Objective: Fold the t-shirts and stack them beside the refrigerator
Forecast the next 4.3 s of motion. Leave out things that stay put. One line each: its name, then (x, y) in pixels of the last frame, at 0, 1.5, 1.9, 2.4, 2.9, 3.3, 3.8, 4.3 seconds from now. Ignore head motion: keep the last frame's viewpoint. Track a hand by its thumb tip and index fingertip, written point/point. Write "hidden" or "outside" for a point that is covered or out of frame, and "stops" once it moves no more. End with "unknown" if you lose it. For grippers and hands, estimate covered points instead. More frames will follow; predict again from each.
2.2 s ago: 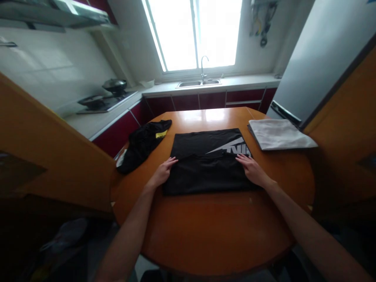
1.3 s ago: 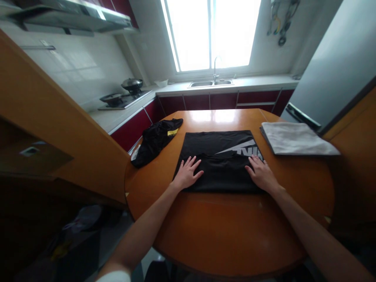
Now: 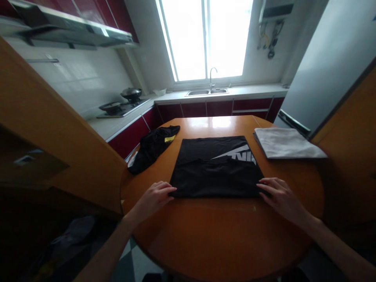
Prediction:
black t-shirt with Nike logo: (215, 166) (217, 180) (216, 191) (214, 179) stops
left hand: (172, 196)/(176, 192) (156, 207)/(162, 204) (155, 178)/(157, 173) (176, 163)/(177, 162) (177, 162)/(179, 161) (206, 167)/(206, 159) (217, 174)/(215, 163) (217, 174)/(215, 163)
right hand: (262, 193)/(256, 187) (285, 207)/(280, 205) (277, 171)/(273, 169) (250, 159)/(248, 159) (247, 157)/(245, 157) (229, 163)/(229, 154) (224, 167)/(226, 158) (237, 162)/(241, 153)

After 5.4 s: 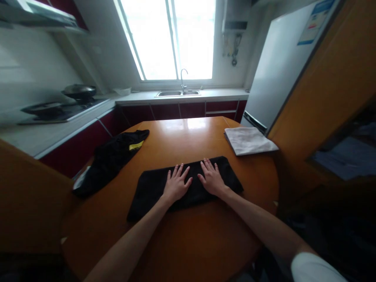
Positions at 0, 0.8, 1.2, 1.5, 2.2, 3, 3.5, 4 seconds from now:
black t-shirt with Nike logo: (189, 184) (189, 184) (189, 184) (189, 184) (189, 184) (187, 184) (185, 183) (175, 187)
left hand: (191, 178)/(189, 167) (178, 175)/(174, 166) (168, 175)/(159, 166) (196, 175)/(194, 164) (199, 178)/(196, 167) (199, 178)/(196, 167) (202, 176)/(202, 164) (201, 174)/(205, 170)
right hand: (200, 173)/(201, 162) (202, 171)/(206, 160) (202, 171)/(206, 160) (202, 171)/(205, 161) (214, 162)/(218, 154) (227, 168)/(229, 172) (224, 165)/(222, 162) (205, 170)/(203, 174)

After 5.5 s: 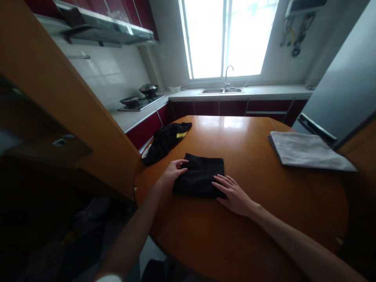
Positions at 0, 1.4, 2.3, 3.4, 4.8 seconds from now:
black t-shirt with Nike logo: (200, 175) (200, 176) (200, 176) (200, 176) (309, 169)
right hand: (220, 198)/(211, 184) (216, 186)/(210, 174) (202, 184)/(203, 169) (221, 170)/(223, 168) (344, 165)/(337, 165)

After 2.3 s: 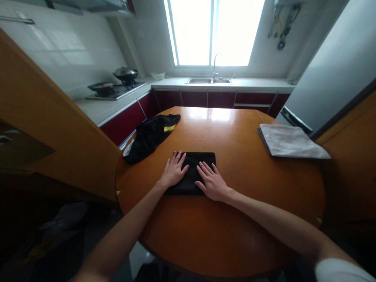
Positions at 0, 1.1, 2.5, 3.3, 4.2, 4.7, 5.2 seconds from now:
black t-shirt with Nike logo: (193, 173) (193, 173) (305, 163) (312, 136) (287, 139) (287, 141) (293, 140)
left hand: (188, 165)/(186, 154) (177, 159)/(174, 157) (263, 154)/(258, 141) (286, 119)/(284, 117) (277, 124)/(280, 117) (286, 130)/(282, 122) (280, 136)/(279, 128)
right hand: (195, 181)/(196, 166) (215, 165)/(216, 162) (333, 156)/(324, 157) (337, 119)/(335, 121) (297, 124)/(298, 120) (296, 126)/(297, 124) (310, 129)/(306, 125)

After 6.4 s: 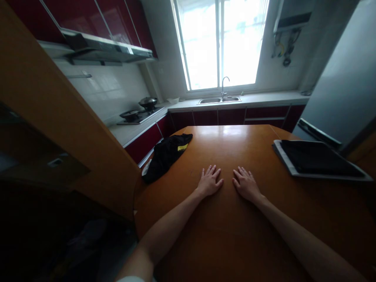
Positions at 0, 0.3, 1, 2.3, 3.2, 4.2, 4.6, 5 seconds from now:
black LIFE t-shirt with yellow patch: (166, 155) (166, 155) (168, 153) (187, 158) (230, 164) (232, 167) (233, 167) (228, 186)
crumpled white t-shirt: (146, 168) (146, 168) (146, 168) (175, 186) (181, 168) (164, 155) stops
left hand: (223, 180)/(221, 169) (223, 181)/(220, 170) (175, 165)/(174, 162) (178, 166)/(177, 159) (195, 169)/(196, 164) (184, 152)/(182, 147) (210, 166)/(211, 165) (191, 180)/(191, 175)
right hand: (234, 179)/(233, 171) (234, 179)/(234, 171) (234, 179)/(235, 171) (203, 170)/(200, 171) (259, 175)/(255, 168) (258, 179)/(256, 170) (264, 178)/(259, 176) (276, 206)/(270, 202)

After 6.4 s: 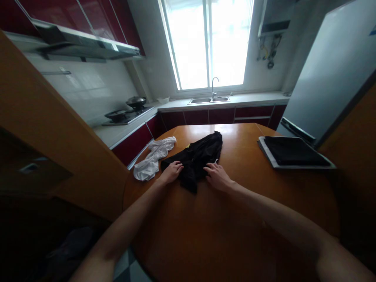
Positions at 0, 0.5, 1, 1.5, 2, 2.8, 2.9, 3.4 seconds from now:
black LIFE t-shirt with yellow patch: (196, 159) (211, 165) (211, 167) (221, 174) (224, 186) (226, 216) (225, 213) (224, 208)
left hand: (183, 167)/(183, 167) (188, 180)/(188, 177) (172, 164)/(174, 159) (197, 204)/(203, 192) (196, 234)/(202, 217) (191, 190)/(193, 187) (189, 168)/(188, 166) (201, 152)/(198, 150)
right hand: (207, 176)/(204, 170) (251, 157)/(248, 152) (231, 181)/(230, 183) (287, 199)/(281, 195) (260, 226)/(255, 216) (255, 195)/(253, 192) (246, 181)/(248, 178) (246, 153)/(243, 150)

